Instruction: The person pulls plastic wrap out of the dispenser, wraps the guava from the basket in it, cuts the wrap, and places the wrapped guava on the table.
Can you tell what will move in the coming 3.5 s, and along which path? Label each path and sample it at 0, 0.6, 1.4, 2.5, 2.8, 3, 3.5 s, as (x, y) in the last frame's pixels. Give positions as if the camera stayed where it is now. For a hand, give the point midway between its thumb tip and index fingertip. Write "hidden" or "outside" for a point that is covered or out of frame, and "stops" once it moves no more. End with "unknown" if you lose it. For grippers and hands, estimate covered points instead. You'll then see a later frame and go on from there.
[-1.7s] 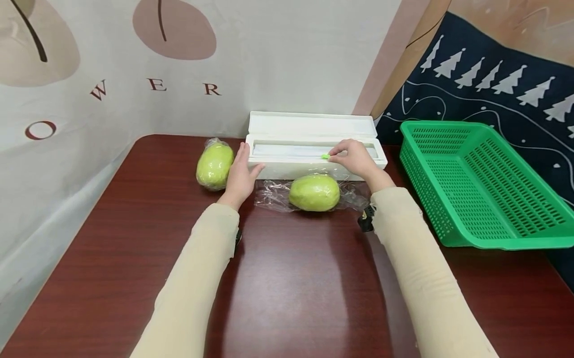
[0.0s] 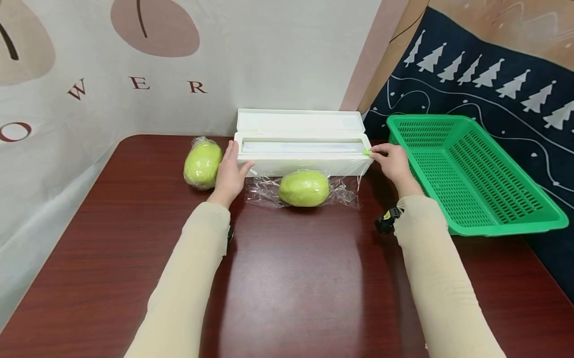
right hand: (366, 153) (370, 155) (353, 167) (348, 163) (349, 162) (350, 164) (347, 201)

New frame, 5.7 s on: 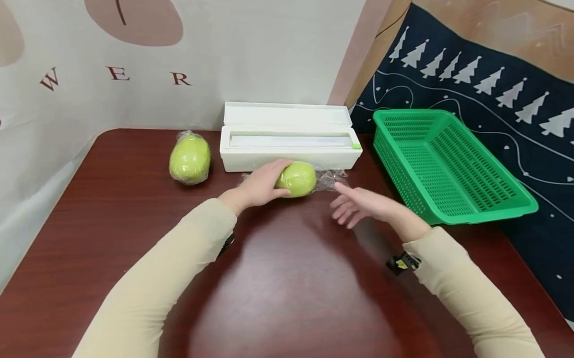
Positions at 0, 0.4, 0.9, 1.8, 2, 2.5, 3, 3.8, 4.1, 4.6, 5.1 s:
green guava: (295, 179) (296, 182) (297, 185) (294, 185) (294, 185) (294, 189) stops
clear plastic wrap sheet: (300, 180) (299, 183) (298, 183) (294, 185) (294, 185) (284, 189) (287, 189) (289, 189) stops

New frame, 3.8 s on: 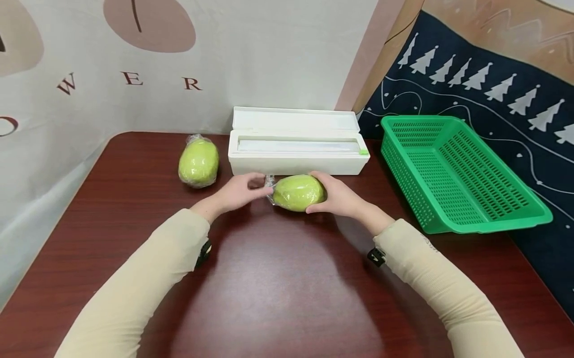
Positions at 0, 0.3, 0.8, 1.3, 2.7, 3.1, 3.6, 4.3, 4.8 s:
green guava: (299, 193) (299, 193) (298, 194) (297, 195) (297, 204) (298, 206) (299, 205) (303, 202) (292, 200)
clear plastic wrap sheet: (295, 193) (298, 193) (297, 194) (297, 195) (297, 204) (298, 206) (299, 205) (303, 202) (292, 200)
left hand: (262, 182) (273, 192) (280, 192) (286, 194) (279, 200) (282, 196) (275, 190) (280, 196) (269, 191)

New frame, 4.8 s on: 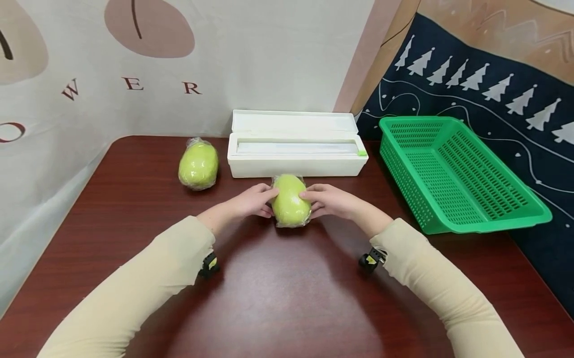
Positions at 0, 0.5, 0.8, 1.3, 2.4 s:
green guava: (291, 201) (260, 193) (228, 184) (173, 186) (156, 203)
clear plastic wrap sheet: (291, 201) (260, 193) (228, 184) (173, 186) (156, 203)
left hand: (269, 193) (237, 184) (205, 173) (153, 174) (132, 169)
right hand: (293, 195) (263, 186) (230, 178) (182, 181) (183, 188)

